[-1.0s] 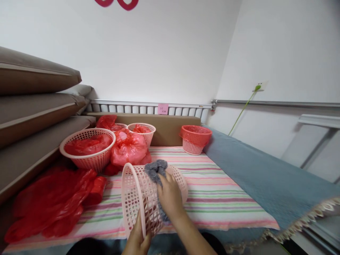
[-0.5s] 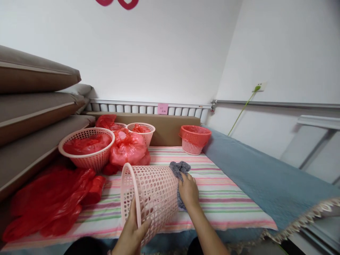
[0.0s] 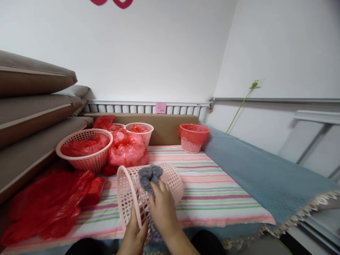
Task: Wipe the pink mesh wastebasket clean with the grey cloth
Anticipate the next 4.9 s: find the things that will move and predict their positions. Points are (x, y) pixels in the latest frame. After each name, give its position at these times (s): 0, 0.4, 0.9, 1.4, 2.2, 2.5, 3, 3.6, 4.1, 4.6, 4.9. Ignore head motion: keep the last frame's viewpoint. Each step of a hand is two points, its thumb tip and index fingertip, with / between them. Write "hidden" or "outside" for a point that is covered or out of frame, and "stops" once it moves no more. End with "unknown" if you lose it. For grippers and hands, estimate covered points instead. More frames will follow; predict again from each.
pink mesh wastebasket: (146, 198) (146, 197) (148, 194) (145, 194) (146, 193) (144, 198) (146, 190) (145, 196) (146, 190) (142, 194) (145, 194)
grey cloth: (150, 178) (146, 178) (182, 172) (143, 177) (176, 171) (170, 173) (137, 181) (175, 172) (137, 182) (161, 170) (174, 172)
left hand: (148, 216)/(141, 195) (145, 217)/(140, 197) (146, 219)/(143, 199) (145, 218)/(141, 197) (147, 220)/(144, 200) (145, 205)/(135, 187) (144, 213)/(139, 193) (146, 212)/(138, 192) (144, 213)/(139, 193) (144, 217)/(140, 197) (146, 217)/(139, 194)
right hand: (154, 193)/(150, 181) (155, 192)/(148, 179) (184, 178)/(183, 172) (149, 188)/(145, 177) (178, 174)/(177, 169) (172, 179)/(170, 171) (141, 199)/(135, 185) (177, 177)/(176, 170) (143, 198)/(137, 184) (165, 180)/(162, 170) (177, 177)/(176, 171)

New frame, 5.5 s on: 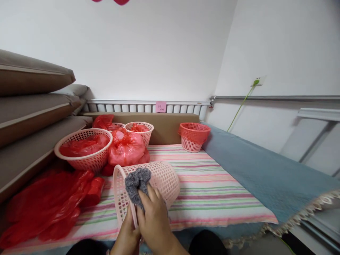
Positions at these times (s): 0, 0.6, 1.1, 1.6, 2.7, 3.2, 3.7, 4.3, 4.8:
pink mesh wastebasket: (146, 190) (145, 195) (143, 196) (144, 194) (147, 192) (146, 198) stops
grey cloth: (138, 183) (174, 170) (166, 172) (139, 179) (136, 183) (177, 171) (161, 175) (161, 170) (174, 171)
left hand: (149, 218)/(143, 193) (149, 219)/(144, 197) (145, 213)/(137, 192) (145, 219)/(142, 196) (147, 219)/(143, 197) (151, 223)/(145, 198) (148, 212)/(143, 192) (148, 217)/(145, 199) (145, 207)/(135, 187)
right hand: (144, 202)/(139, 187) (176, 176)/(175, 169) (168, 182)/(165, 172) (147, 194)/(140, 181) (140, 202)/(132, 188) (178, 177)/(177, 171) (163, 187)/(160, 177) (164, 181)/(161, 171) (176, 178)/(175, 171)

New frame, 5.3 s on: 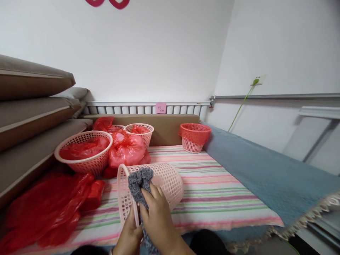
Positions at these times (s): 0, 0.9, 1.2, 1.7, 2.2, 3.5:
pink mesh wastebasket: (150, 192) (164, 178) (165, 172) (165, 175) (163, 171) (162, 174)
grey cloth: (140, 183) (182, 165) (158, 166) (183, 164) (153, 168) (157, 167)
left hand: (150, 216)/(145, 192) (165, 192)/(160, 179) (164, 194)/(159, 182) (167, 190)/(159, 178) (162, 183)/(156, 172) (163, 195)/(159, 183)
right hand: (143, 204)/(136, 189) (182, 170)/(180, 164) (161, 181)/(156, 170) (185, 168)/(183, 162) (159, 182)/(152, 172) (164, 179)/(159, 168)

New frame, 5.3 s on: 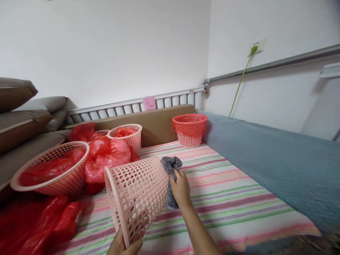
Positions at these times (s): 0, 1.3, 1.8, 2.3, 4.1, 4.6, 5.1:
pink mesh wastebasket: (139, 197) hidden (136, 193) (135, 200) (128, 202) (130, 201) (131, 200)
grey cloth: (171, 170) (167, 170) (127, 186) (169, 171) (140, 179) (142, 177) (165, 171)
right hand: (172, 174)/(171, 167) (169, 177)/(167, 167) (135, 208)/(126, 193) (171, 175)/(170, 168) (145, 196)/(140, 184) (149, 191)/(143, 179) (167, 177)/(165, 170)

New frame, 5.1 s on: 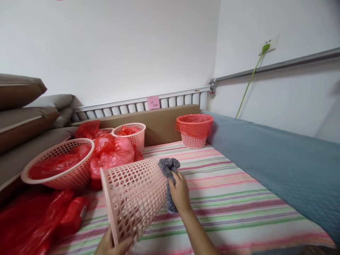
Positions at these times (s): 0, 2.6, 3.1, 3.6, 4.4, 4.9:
grey cloth: (169, 171) (161, 172) (130, 187) (169, 170) (156, 172) (152, 176)
left hand: (134, 233)/(135, 208) (136, 230)/(136, 205) (138, 238)/(140, 214) (139, 245)/(139, 212) (141, 248)/(143, 225) (139, 217)/(135, 193)
right hand: (171, 178)/(169, 170) (164, 182)/(161, 173) (144, 203)/(136, 189) (171, 176)/(170, 169) (159, 183)/(156, 173) (156, 188)/(152, 177)

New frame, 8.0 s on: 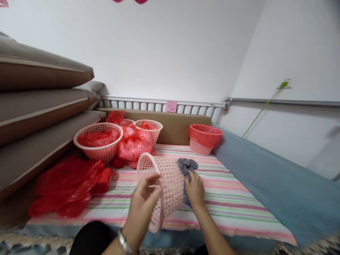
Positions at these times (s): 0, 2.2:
grey cloth: (186, 170) (178, 163)
right hand: (187, 176)/(187, 169) (181, 171)/(179, 163)

